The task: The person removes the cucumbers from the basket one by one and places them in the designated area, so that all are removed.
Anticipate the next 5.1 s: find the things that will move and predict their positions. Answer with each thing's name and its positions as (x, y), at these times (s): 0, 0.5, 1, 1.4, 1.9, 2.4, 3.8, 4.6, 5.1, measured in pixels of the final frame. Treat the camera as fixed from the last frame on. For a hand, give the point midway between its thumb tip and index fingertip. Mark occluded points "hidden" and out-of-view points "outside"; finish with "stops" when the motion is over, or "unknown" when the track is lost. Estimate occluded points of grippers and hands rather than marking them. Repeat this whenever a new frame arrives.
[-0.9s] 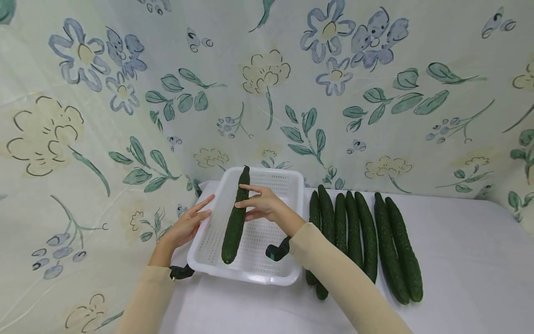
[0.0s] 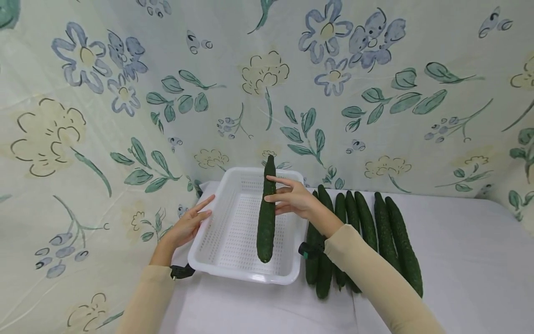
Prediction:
dark green cucumber: (267, 212) (288, 214) (306, 215) (327, 214) (353, 221) (384, 225) (425, 249) (422, 243) (420, 244)
right hand: (272, 187) (293, 190) (310, 190) (330, 189) (356, 196) (389, 200) (425, 223) (422, 219) (420, 222)

